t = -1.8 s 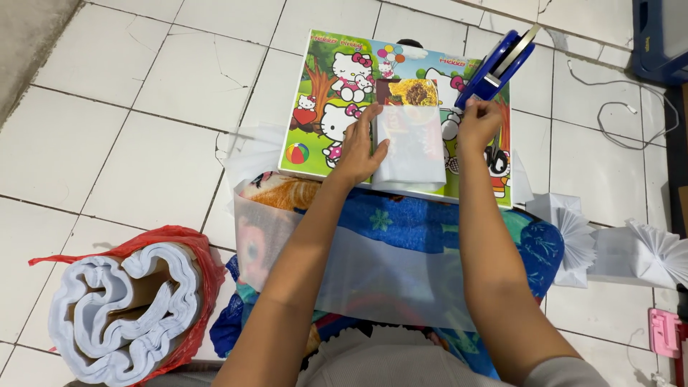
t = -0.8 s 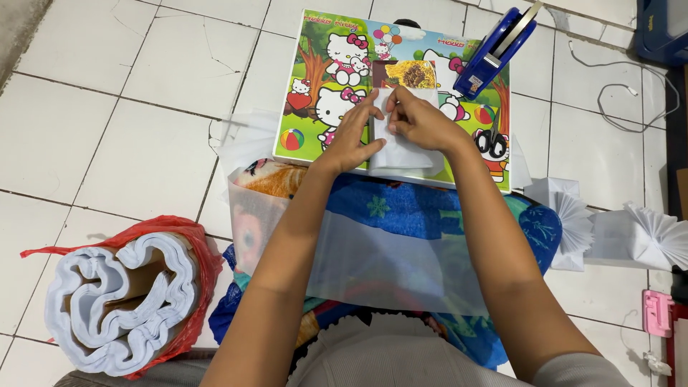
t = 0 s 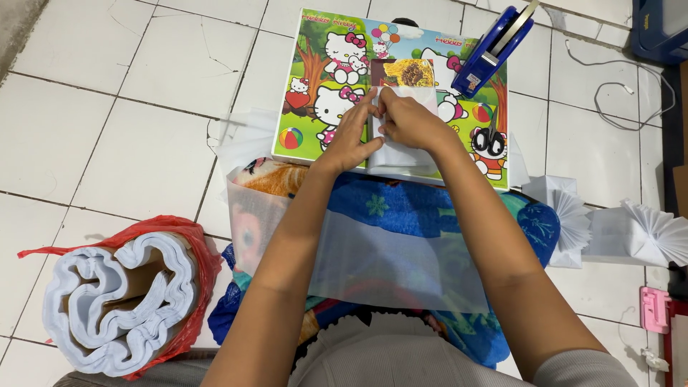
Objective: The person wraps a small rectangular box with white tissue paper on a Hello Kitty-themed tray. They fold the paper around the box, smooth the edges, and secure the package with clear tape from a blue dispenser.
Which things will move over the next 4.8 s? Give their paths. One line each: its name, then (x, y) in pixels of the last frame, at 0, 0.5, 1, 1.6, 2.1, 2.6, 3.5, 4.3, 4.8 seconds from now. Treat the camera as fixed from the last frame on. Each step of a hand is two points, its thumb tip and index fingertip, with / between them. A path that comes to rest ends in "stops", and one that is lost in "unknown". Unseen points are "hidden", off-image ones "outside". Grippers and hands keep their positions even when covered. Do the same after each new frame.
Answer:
small box wrapped in white tissue paper: (403, 116) (403, 118) (414, 116) (437, 98) (434, 99) stops
left hand: (380, 143)/(377, 116) (378, 134)/(368, 99) (368, 120)/(354, 105) (405, 117)/(391, 86) (416, 129)/(416, 108) (417, 136)/(433, 120) (416, 134)/(419, 113) (413, 110)/(405, 75) (403, 101)/(391, 64)
right hand: (382, 129)/(387, 110) (419, 102)/(439, 106) (494, 111)/(457, 116) (464, 120)/(481, 96) (443, 134)/(457, 114) (444, 147)/(446, 121) (449, 139)/(456, 128) (459, 117)/(467, 110) (464, 113)/(457, 112)

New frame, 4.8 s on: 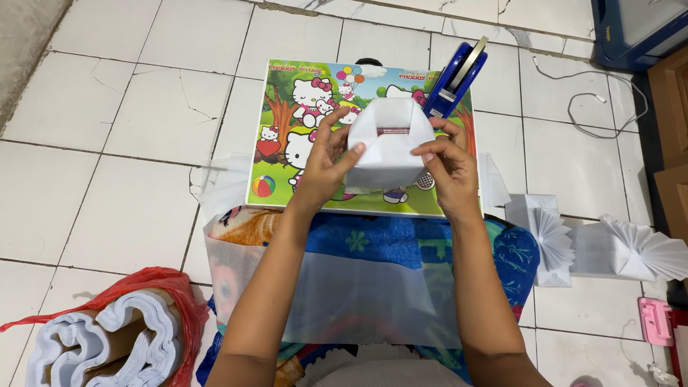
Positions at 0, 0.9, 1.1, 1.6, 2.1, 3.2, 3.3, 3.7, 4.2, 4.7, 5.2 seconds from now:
left hand: (359, 147)/(347, 112) (362, 176)/(354, 160) (362, 173)/(358, 164) (367, 178)/(370, 167) (374, 171)/(374, 159) (372, 170)/(378, 157) (371, 165)/(377, 157) (369, 153)/(378, 129) (362, 152)/(376, 153) (361, 148)/(374, 144) (358, 146)/(372, 144)
right hand: (421, 153)/(415, 153) (415, 173)/(421, 158) (415, 172)/(421, 160) (415, 175)/(420, 165) (414, 169)/(418, 163) (412, 168)/(415, 159) (413, 165)/(416, 152) (422, 150)/(424, 131) (426, 155)/(409, 147) (428, 152)/(411, 138) (455, 93)/(454, 96)

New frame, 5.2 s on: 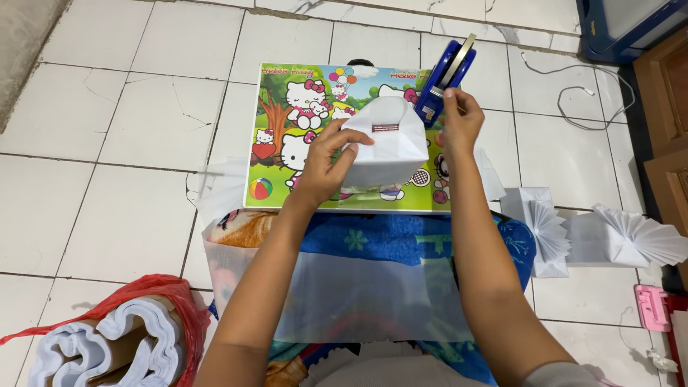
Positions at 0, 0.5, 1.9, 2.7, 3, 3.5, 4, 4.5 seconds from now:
left hand: (355, 147)/(368, 143) (354, 148)/(368, 144) (354, 148)/(367, 144) (373, 150)/(367, 145) stops
right hand: (449, 91)/(448, 95) (440, 89)/(445, 89) (433, 112)/(433, 118) (399, 126)/(389, 121) (393, 125)/(383, 110) (387, 130)/(380, 115) (387, 132)/(381, 109) (386, 133)/(399, 80)

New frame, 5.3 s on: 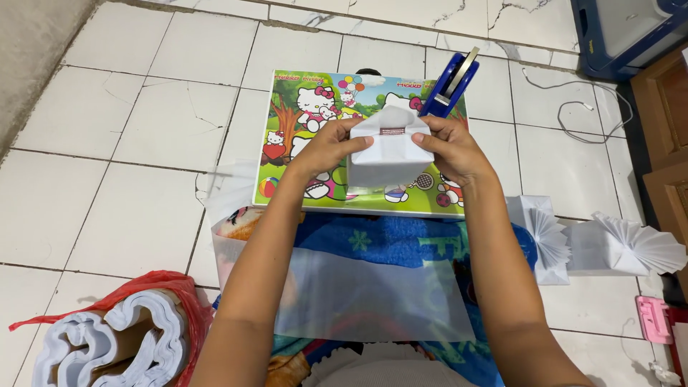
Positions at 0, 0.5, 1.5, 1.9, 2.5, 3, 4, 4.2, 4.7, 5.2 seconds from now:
small box wrapped in white tissue paper: (391, 148) (388, 153) (391, 159) (391, 160) (396, 158) (386, 129) stops
left hand: (372, 142)/(379, 131) (374, 137)/(383, 127) (371, 161)/(374, 148) (374, 162)/(375, 151) (380, 170)/(385, 150) (386, 153)/(376, 137) (389, 151)/(376, 138) (390, 151)/(376, 135) (391, 158)/(377, 136) (391, 159)/(373, 136)
right hand: (416, 137)/(407, 124) (413, 133)/(407, 122) (421, 156)/(412, 140) (415, 170)/(414, 147) (416, 166)/(421, 149) (447, 100)/(445, 103) (441, 104)/(438, 112) (439, 115)/(438, 120) (419, 117)/(419, 113) (388, 136)/(397, 122)

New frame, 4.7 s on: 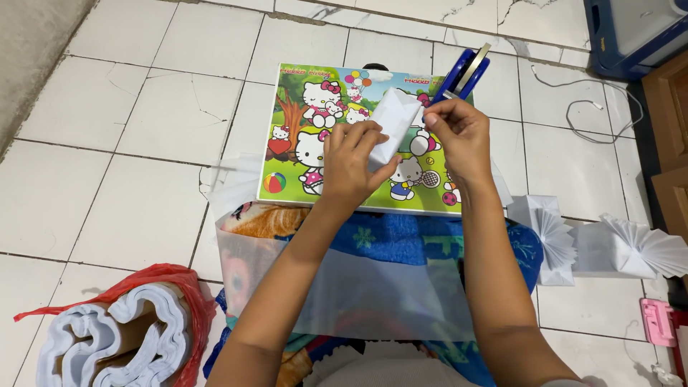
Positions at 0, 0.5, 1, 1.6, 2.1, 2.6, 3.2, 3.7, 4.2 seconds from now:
small box wrapped in white tissue paper: (392, 128) (388, 129) (385, 130) (386, 130) (387, 127) (386, 131) (387, 134) (389, 129) (391, 150)
left hand: (398, 160)/(384, 137) (398, 161)/(380, 137) (395, 160)/(381, 145) (393, 160)/(379, 148) (397, 156)/(378, 138) (409, 155)/(383, 145) (407, 158)/(384, 146) (410, 155)/(386, 146) (407, 155)/(390, 151)
right hand: (427, 118)/(427, 114) (396, 137)/(405, 123) (392, 137)/(406, 125) (386, 139)/(409, 123) (461, 109)/(460, 112) (453, 96)/(454, 99) (446, 106)/(444, 113) (437, 126)/(437, 132) (439, 111)/(437, 111)

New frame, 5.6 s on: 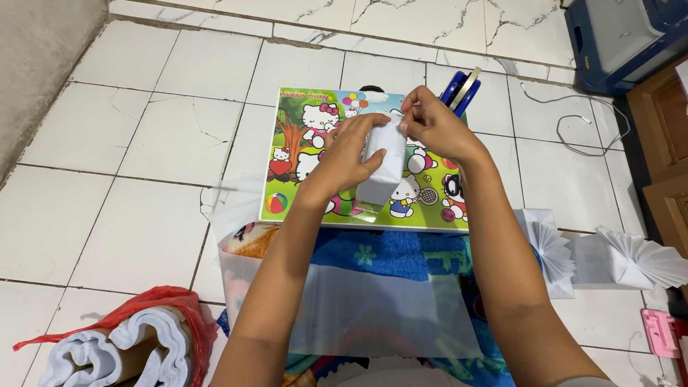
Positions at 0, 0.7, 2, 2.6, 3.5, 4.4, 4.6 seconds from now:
small box wrapped in white tissue paper: (382, 162) (384, 160) (383, 148) (379, 127) (379, 127) (379, 114) (402, 96)
long translucent white sheet: (350, 307) (350, 307) (350, 307) (350, 307) (339, 256) (313, 208) (308, 208)
left hand: (384, 156)/(386, 122) (383, 155)/(393, 132) (359, 135)/(366, 137) (351, 167)/(348, 170) (307, 212)/(301, 207) (353, 212)/(347, 187) (349, 207)/(343, 186)
right hand: (398, 125)/(402, 112) (397, 127)/(409, 110) (415, 126)/(392, 133) (419, 155)/(414, 159) (413, 223)/(414, 219) (357, 143)/(409, 120) (402, 110)/(439, 91)

